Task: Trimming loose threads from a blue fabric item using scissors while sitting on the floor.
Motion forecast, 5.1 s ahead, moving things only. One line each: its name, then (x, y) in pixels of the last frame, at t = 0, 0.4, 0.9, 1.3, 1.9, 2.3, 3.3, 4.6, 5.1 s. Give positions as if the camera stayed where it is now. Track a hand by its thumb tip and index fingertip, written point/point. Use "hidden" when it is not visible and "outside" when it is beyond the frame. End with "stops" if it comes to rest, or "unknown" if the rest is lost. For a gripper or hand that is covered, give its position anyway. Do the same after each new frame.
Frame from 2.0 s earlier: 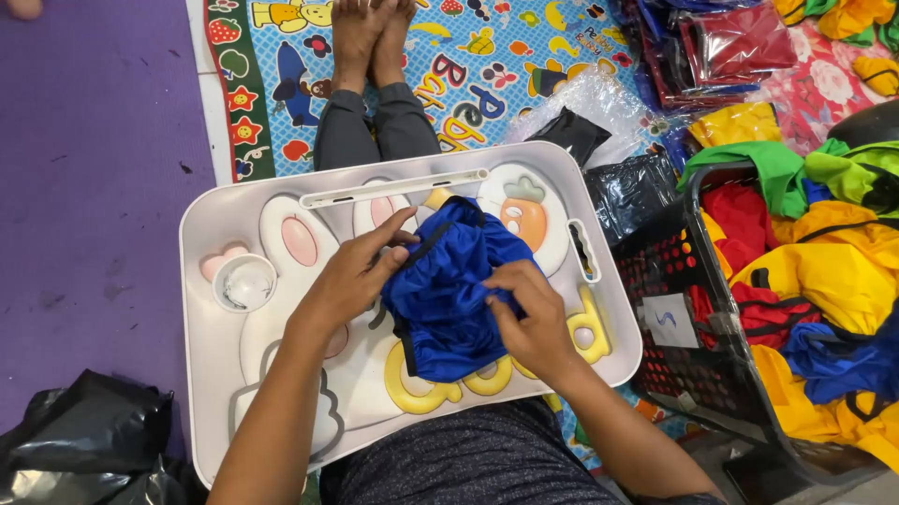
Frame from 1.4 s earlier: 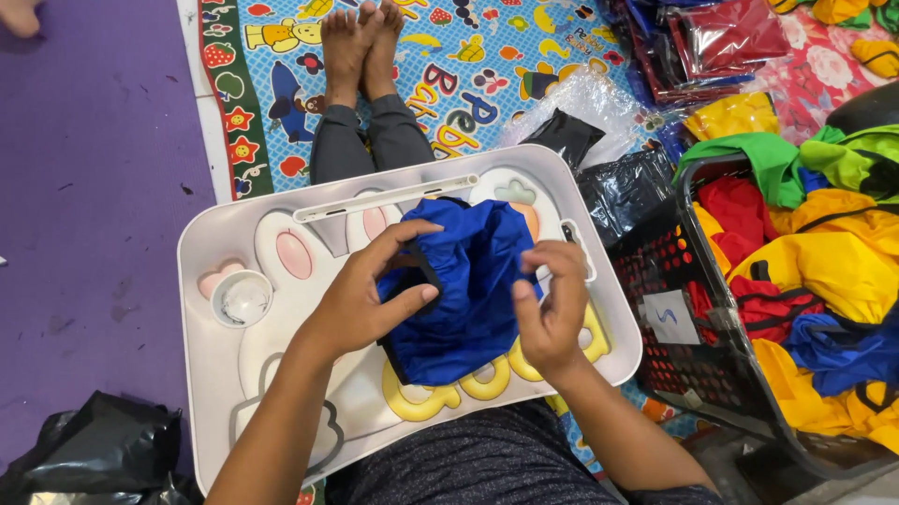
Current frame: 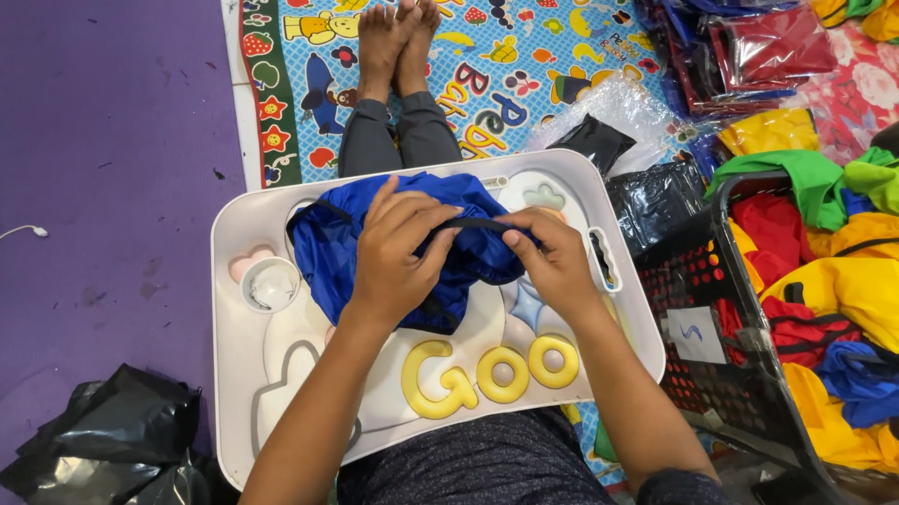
blue fabric cover with black trim: (407, 250) (408, 249) (420, 244) (427, 236) (413, 257) (402, 259) (423, 234) (396, 265) (396, 272)
left hand: (457, 221)/(460, 206) (477, 238)/(484, 223) (508, 260)/(503, 251) (484, 245)/(476, 231) (477, 232)/(491, 221) (453, 224)/(466, 214) (438, 237)/(417, 169) (178, 250)/(192, 236) (194, 310)/(191, 279)
right hand: (507, 230)/(496, 223) (494, 230)/(495, 225) (520, 230)/(519, 234) (708, 206)/(684, 209) (654, 334)/(639, 326) (674, 334)/(651, 328) (572, 208)/(565, 181) (653, 248)/(619, 227) (615, 287)/(578, 270)

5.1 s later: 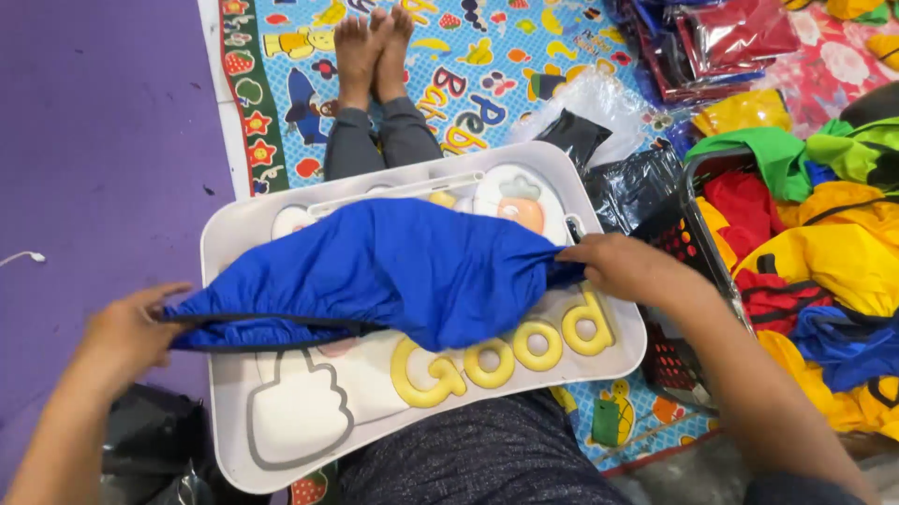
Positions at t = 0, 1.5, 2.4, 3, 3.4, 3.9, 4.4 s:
blue fabric cover with black trim: (386, 274) (367, 266) (365, 255) (351, 271) stops
pink-handled scissors: hidden hidden hidden (670, 267) (664, 269) (590, 149) (586, 142)
left hand: (192, 323)/(188, 294) (508, 276)/(506, 289) (481, 233)/(463, 228) (500, 237)/(481, 210) (493, 229)/(476, 203) (517, 245)/(510, 211) (511, 243)/(514, 200)
right hand: (600, 273)/(563, 260) (666, 282)/(650, 283) (623, 347)/(631, 329) (646, 300)/(656, 297) (665, 328)/(687, 319) (527, 234)/(559, 208) (540, 215)/(562, 200)

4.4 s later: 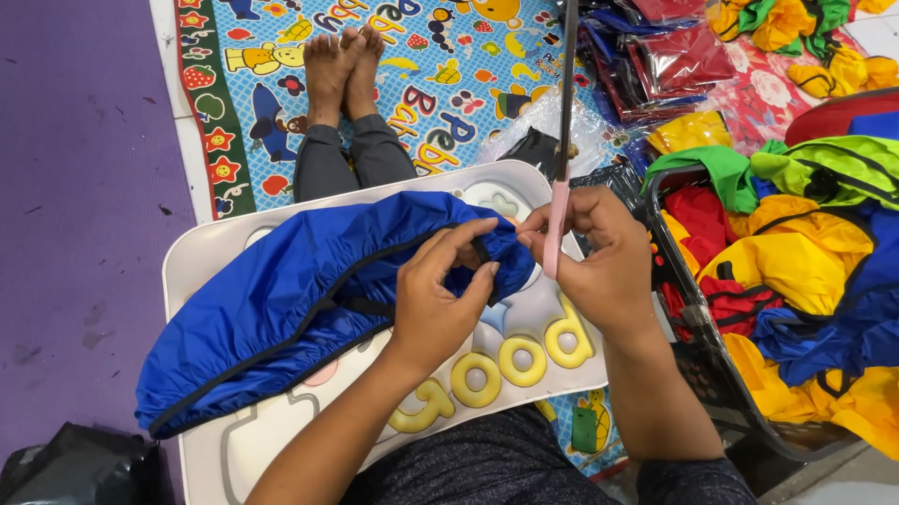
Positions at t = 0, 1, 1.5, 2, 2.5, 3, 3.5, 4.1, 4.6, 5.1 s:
blue fabric cover with black trim: (323, 297) (305, 297) (317, 298) (318, 299) (317, 299) (316, 306) (329, 292) (335, 286) (332, 298) (333, 304)
pink-handled scissors: (563, 161) (521, 325) (516, 340) (510, 337) (526, 332) (513, 205) (528, 144) (569, 174) (554, 160) (539, 158)
left hand: (492, 263)/(497, 220) (447, 231)/(455, 232) (452, 235)/(460, 236) (458, 239)/(466, 241) (455, 238)/(463, 246) (455, 239)/(463, 252) (288, 204)/(245, 156) (316, 211)/(327, 220) (350, 231)/(364, 239) (374, 262)/(398, 245)
right hand: (520, 234)/(542, 219) (587, 401)/(516, 386) (579, 400)/(526, 401) (566, 395)/(523, 396) (554, 405)/(530, 387) (480, 258)/(510, 248) (481, 193)/(510, 183) (505, 209)/(535, 202) (503, 222)/(525, 210) (502, 215)/(524, 204)

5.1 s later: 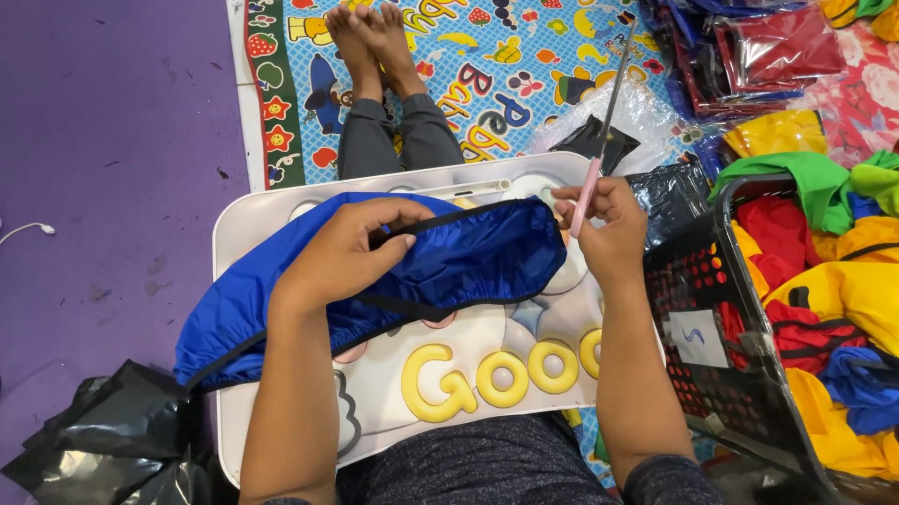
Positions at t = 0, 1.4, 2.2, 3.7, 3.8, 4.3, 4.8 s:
blue fabric cover with black trim: (368, 278) (399, 274) (396, 278) (412, 261) (417, 260) (410, 254) (421, 252)
pink-handled scissors: (601, 146) (609, 150) (599, 149) (680, 239) (705, 264) (561, 207) (576, 225)
left hand: (413, 240)/(437, 226) (401, 243)/(406, 248) (413, 247)/(417, 257) (442, 217)/(449, 223) (448, 219)/(456, 229) (466, 217)/(475, 238) (476, 243)/(477, 246)
right hand: (553, 204)/(578, 195) (545, 210)/(572, 203) (546, 211)/(566, 204) (574, 235)/(623, 239) (597, 245)/(649, 248) (487, 263)/(520, 248) (493, 257)/(533, 251)

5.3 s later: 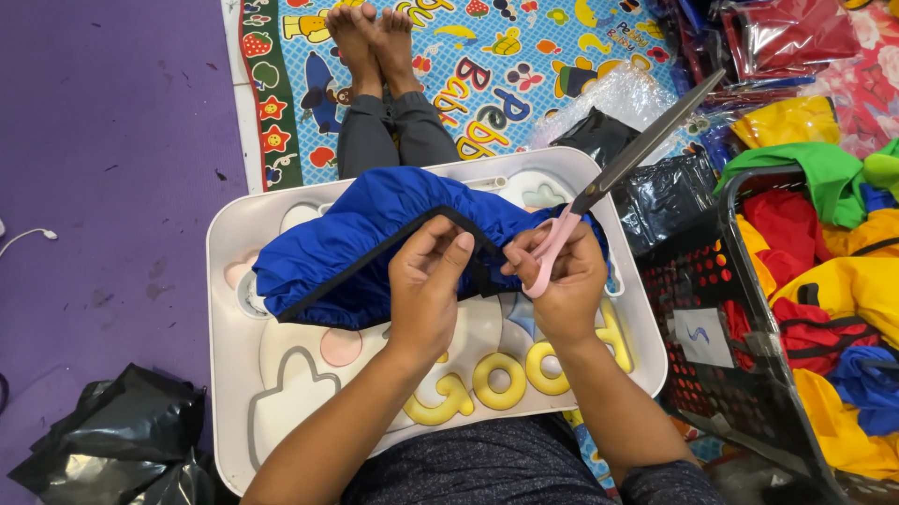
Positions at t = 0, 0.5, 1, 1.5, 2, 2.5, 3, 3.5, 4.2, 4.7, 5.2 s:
blue fabric cover with black trim: (419, 245) (416, 245) (420, 247) (420, 245) (416, 250) (423, 250) (442, 272) (448, 285) (408, 247) (380, 251) (379, 252)
pink-handled scissors: (586, 198) (593, 212) (593, 225) (595, 215) (591, 210) (579, 223) (555, 184) (519, 185) (540, 245) (540, 260) (543, 260)
left hand: (468, 236)/(472, 219) (473, 243)/(472, 220) (493, 251)/(488, 230) (470, 240)/(479, 236) (452, 228)/(467, 208) (474, 241)/(471, 243) (472, 290)/(481, 288) (477, 270)/(489, 274) (432, 218)/(422, 197) (427, 220)/(412, 206) (423, 220)/(414, 204)
right hand: (508, 248)/(538, 242) (507, 252)/(542, 238) (505, 253)/(542, 245) (517, 249)/(547, 244) (515, 248)/(543, 242) (482, 282)/(527, 253) (503, 256)/(525, 239) (492, 257)/(507, 244) (552, 314)/(567, 269) (568, 328)/(571, 287) (571, 318)/(576, 287)

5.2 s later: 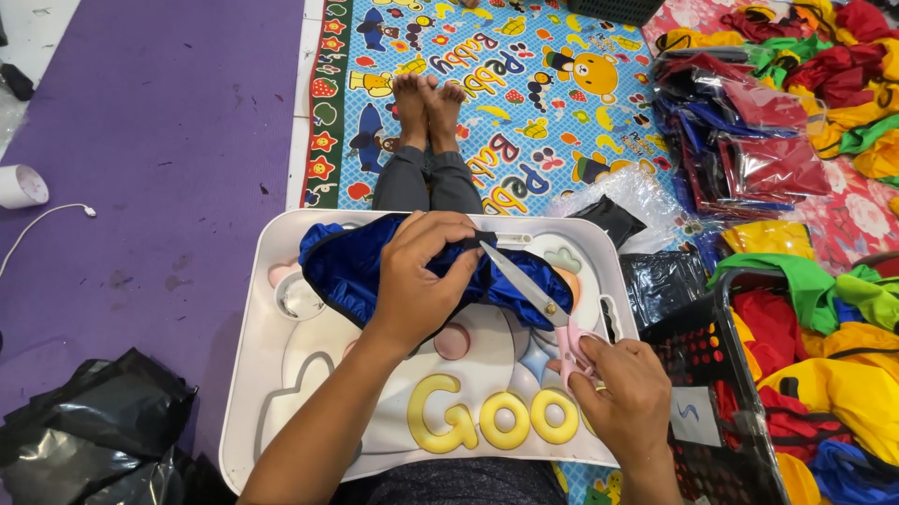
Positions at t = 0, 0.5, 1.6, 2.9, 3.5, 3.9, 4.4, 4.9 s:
blue fabric cover with black trim: (435, 274) (446, 285) (451, 289) (454, 298) (460, 307) (470, 326) (470, 326) (463, 319)
pink-handled scissors: (555, 313) (562, 321) (561, 318) (570, 317) (562, 318) (558, 317) (560, 319) (572, 320)
left hand: (476, 254)/(474, 239) (478, 254)/(473, 239) (481, 255)/(483, 237) (477, 261)/(483, 244) (482, 263)/(491, 247) stops
right hand: (574, 368)/(582, 340) (555, 389)/(578, 344) (575, 388)/(580, 346) (567, 372)/(589, 347) (554, 386)/(575, 350) (560, 380)/(568, 349) stops

